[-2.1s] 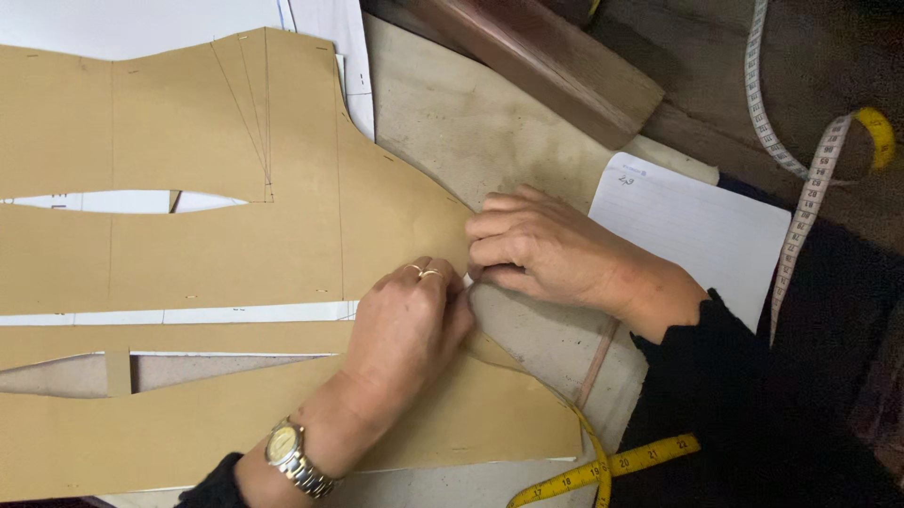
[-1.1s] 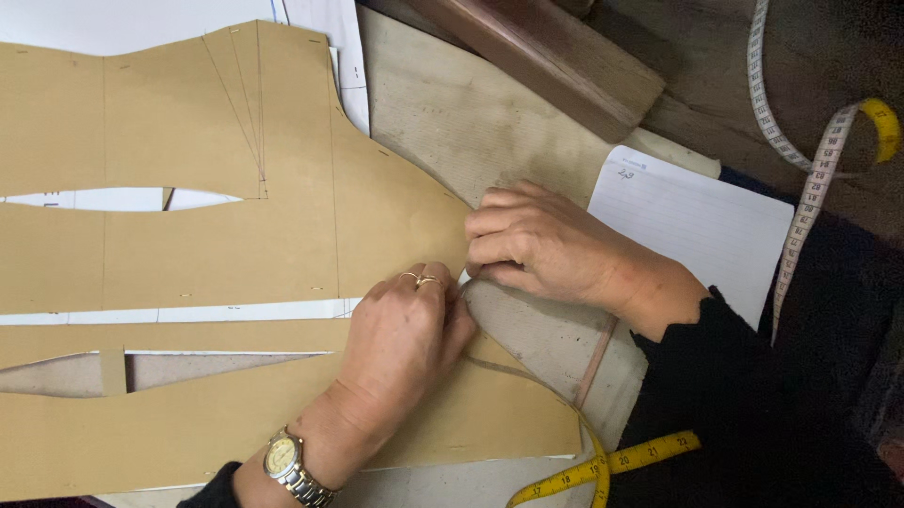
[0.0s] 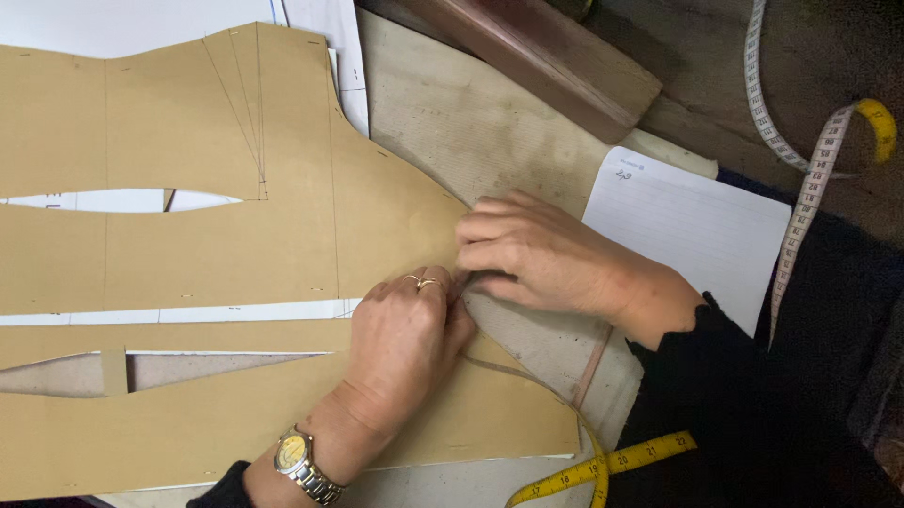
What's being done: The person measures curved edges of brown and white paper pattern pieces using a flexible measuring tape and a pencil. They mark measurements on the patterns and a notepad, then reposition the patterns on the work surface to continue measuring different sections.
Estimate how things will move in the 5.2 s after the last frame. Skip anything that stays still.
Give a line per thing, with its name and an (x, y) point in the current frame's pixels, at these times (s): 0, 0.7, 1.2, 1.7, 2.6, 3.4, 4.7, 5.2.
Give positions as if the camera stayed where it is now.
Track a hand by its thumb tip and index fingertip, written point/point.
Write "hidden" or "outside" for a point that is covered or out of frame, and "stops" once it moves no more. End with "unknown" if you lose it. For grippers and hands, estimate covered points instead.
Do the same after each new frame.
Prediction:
brown paper pattern with curved neckline and dart lines: (151, 176) (151, 176) (151, 176) (151, 176) (151, 176) (151, 176) (19, 174) outside
white paper pattern with curved neckline and stamps: (153, 316) (153, 316) (153, 316) (153, 316) (153, 316) (153, 316) (26, 334) outside
yellow and white measuring tape: (636, 456) (634, 455) (634, 455) (634, 455) (634, 456) (642, 458) (692, 469) (664, 505)
left hand: (452, 307)/(442, 306) (453, 307)/(439, 306) (451, 310)/(439, 308) (441, 326)/(426, 328) (446, 327)/(436, 335) (452, 328)/(442, 331) (238, 362)/(184, 256) (236, 360)/(169, 258)
right hand: (469, 281)/(464, 283) (470, 287)/(473, 289) (469, 288)/(468, 293) (459, 293)/(476, 292) (459, 292)/(472, 292) (461, 295)/(477, 289) (488, 264)/(508, 255) (445, 251)/(488, 278)

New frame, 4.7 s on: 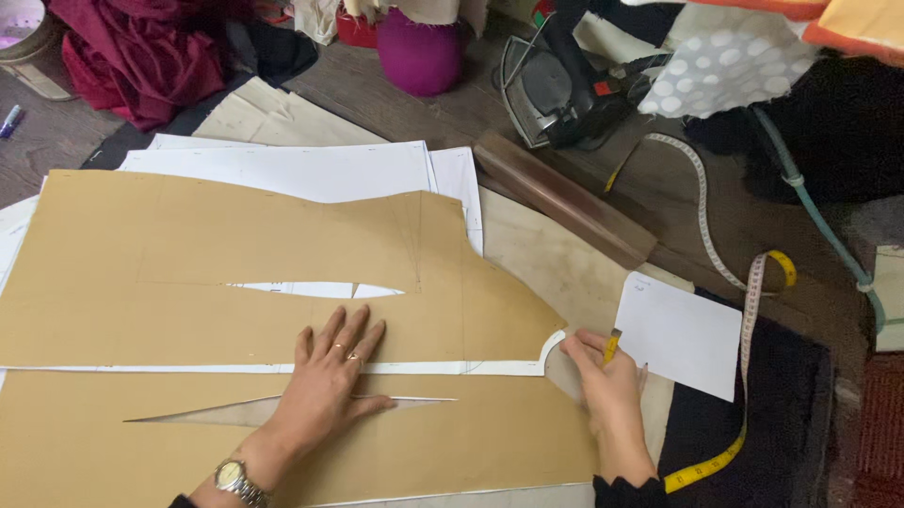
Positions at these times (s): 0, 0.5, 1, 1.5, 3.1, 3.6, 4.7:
brown paper pattern with curved neckline and dart lines: (290, 268) (286, 272) (277, 286) (286, 371) (270, 340) (314, 343) (374, 297)
brown paper pattern with long dart slit: (226, 440) (226, 440) (226, 440) (226, 440) (226, 440) (226, 440) (333, 440)
white paper pattern with curved neckline and stamps: (290, 368) (275, 369) (284, 408) (326, 486) (303, 452) (410, 433) (399, 375)
yellow and white measuring tape: (713, 464) (703, 468) (733, 330) (714, 459) (721, 458) (717, 462) (730, 455)
left hand: (392, 403)/(380, 323) (400, 398)/(380, 324) (224, 380)/(260, 340) (287, 502)/(313, 453) (193, 422)/(211, 394) (427, 430)/(452, 388) (494, 426)/(528, 413)
right hand: (571, 337)/(576, 334) (552, 326)/(579, 344) (577, 379)/(610, 404) (590, 433)/(630, 464) (635, 412)/(626, 414) (635, 463)/(637, 460) (705, 458)/(671, 454)

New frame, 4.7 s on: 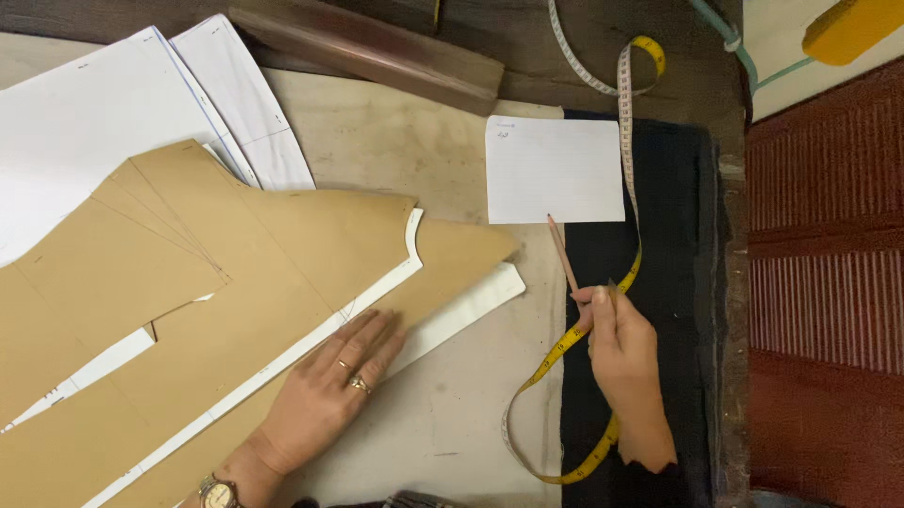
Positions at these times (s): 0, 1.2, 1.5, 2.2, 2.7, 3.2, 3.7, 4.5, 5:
brown paper pattern with long dart slit: (240, 430) (196, 435) (204, 427) (320, 338) (338, 328) (354, 313) stops
white paper pattern with tapered end: (445, 322) (445, 322) (445, 322) (508, 260) (502, 252) stops
left hand: (369, 362)/(401, 332) (298, 344)/(335, 295) (324, 332)/(361, 297) (486, 284)/(509, 260) (480, 281)/(501, 255) (490, 287)/(516, 257) stops
right hand: (602, 296)/(574, 303) (559, 292)/(539, 294) (555, 296)/(543, 286) (554, 290)/(555, 291) (521, 281)/(519, 292) (518, 270)/(515, 282) (519, 273)/(515, 283) (521, 288)/(521, 303) (521, 290)/(522, 305)

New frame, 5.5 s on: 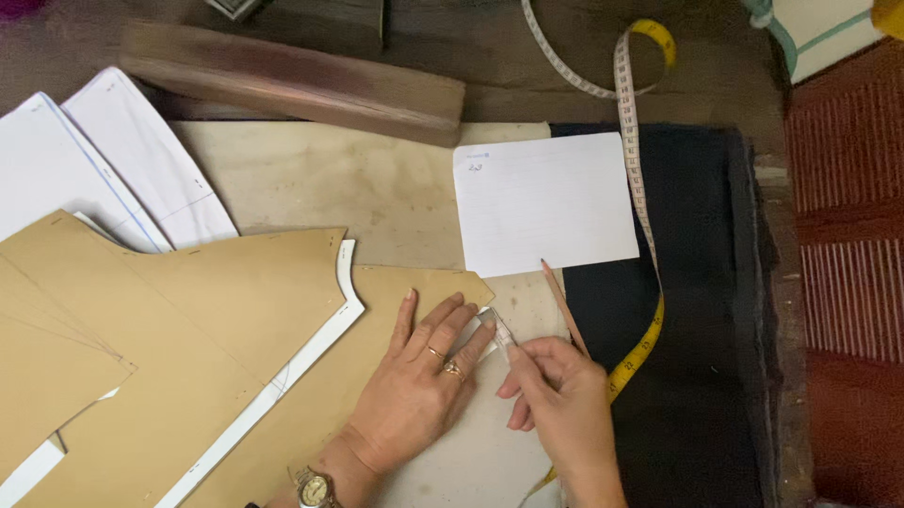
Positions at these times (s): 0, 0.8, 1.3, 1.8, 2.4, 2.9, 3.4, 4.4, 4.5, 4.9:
yellow and white measuring tape: (636, 360) (627, 358) (628, 353) (627, 353) (625, 354) (625, 352) (643, 326) (639, 332) (638, 331) (631, 339)
wooden pencil: (565, 309) (565, 309) (565, 309) (565, 309) (565, 309) (565, 309) (565, 309) (540, 169) (537, 175) (523, 191)
left hand: (475, 365)/(491, 327) (456, 329)/(478, 289) (458, 328)/(478, 287) (460, 328)/(477, 287) (462, 335)/(477, 286) (462, 329)/(476, 285) (460, 335)/(475, 284) (461, 345)/(472, 294) (460, 343)/(473, 291) (456, 348)/(471, 299)
right hand: (511, 350)/(509, 369) (491, 312)/(491, 329) (492, 314)/(492, 331) (493, 314)/(492, 329) (494, 312)/(497, 323) (495, 314)/(497, 327) (525, 305)/(533, 307) (510, 154)/(494, 203) (502, 162)/(486, 194) (494, 184)/(474, 205)

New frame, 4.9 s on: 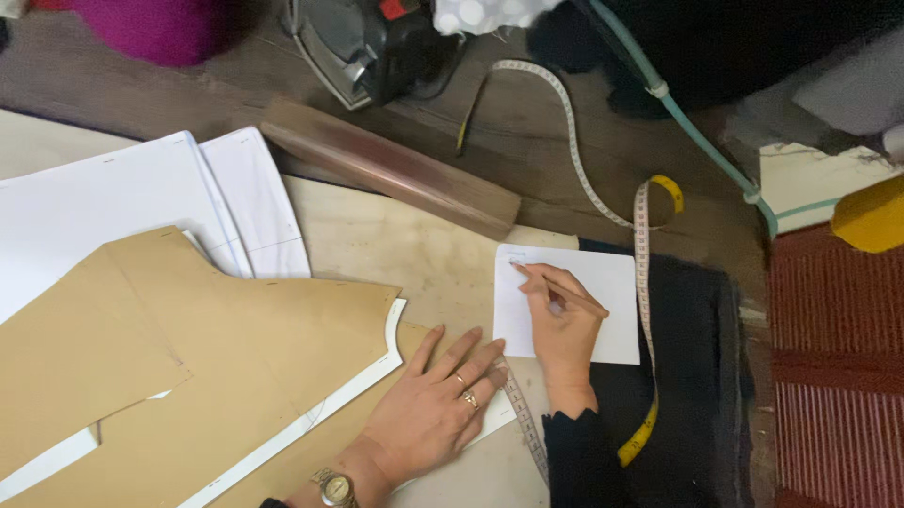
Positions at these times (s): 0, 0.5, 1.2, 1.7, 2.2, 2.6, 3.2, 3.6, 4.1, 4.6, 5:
brown paper pattern with curved neckline and dart lines: (127, 388) (127, 388) (127, 388) (89, 431) (160, 412) (148, 457) (88, 492) (88, 473) (52, 481) (58, 403) (58, 403)
yellow and white measuring tape: (640, 435) (645, 434) (648, 442) (635, 434) (592, 486) (607, 484) (608, 388) outside (605, 494) outside (597, 483)
wooden pencil: (562, 291) (590, 364) (602, 348) stops
left hand: (484, 414)/(504, 373) (481, 413)/(499, 371) (485, 411)/(500, 382) (69, 337)/(46, 294) (16, 336)/(48, 311) (47, 395)/(82, 373) outside/(48, 373) outside/(29, 369) outside (314, 421)/(334, 411) (402, 376)/(394, 378)
right hand: (539, 279)/(519, 293) (579, 370)/(575, 340) (522, 413)/(539, 396) (532, 411)/(543, 400) (472, 438)/(493, 434) (500, 431)/(487, 446) (428, 431)/(441, 418) (447, 442)/(448, 432) (465, 470)/(471, 452) (398, 448)/(404, 442) (440, 369)/(446, 349)

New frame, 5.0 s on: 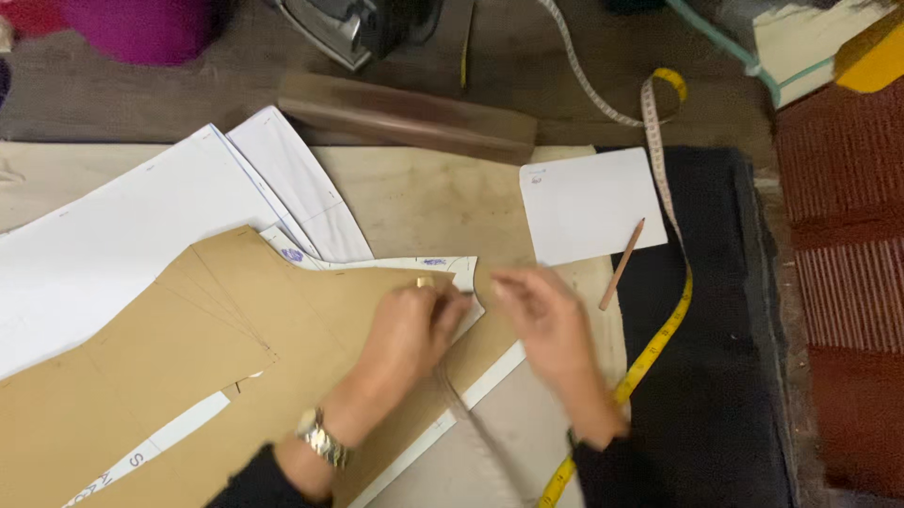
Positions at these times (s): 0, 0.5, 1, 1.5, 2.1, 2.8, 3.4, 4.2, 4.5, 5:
yellow and white measuring tape: (653, 350) (664, 335) (608, 405) (608, 399) (615, 389) (613, 389) (613, 386) (629, 375) (638, 146) (635, 166)
left hand: (465, 305)/(458, 308) (452, 263)/(455, 269) (462, 263)/(452, 271) (463, 266)/(453, 273) (467, 267)/(455, 274) (463, 269)/(450, 273) (464, 271)/(450, 278) (468, 270)/(459, 274) (466, 274)/(457, 279) (464, 273)/(457, 283)
right hand: (498, 291)/(497, 274) (502, 254)/(496, 248) (477, 250)/(469, 257) (473, 252)/(470, 258) (473, 253)/(471, 261) (472, 255)/(471, 260) (473, 253)/(474, 259) (472, 253)/(474, 254) (470, 254)/(475, 252) (464, 257)/(474, 254)

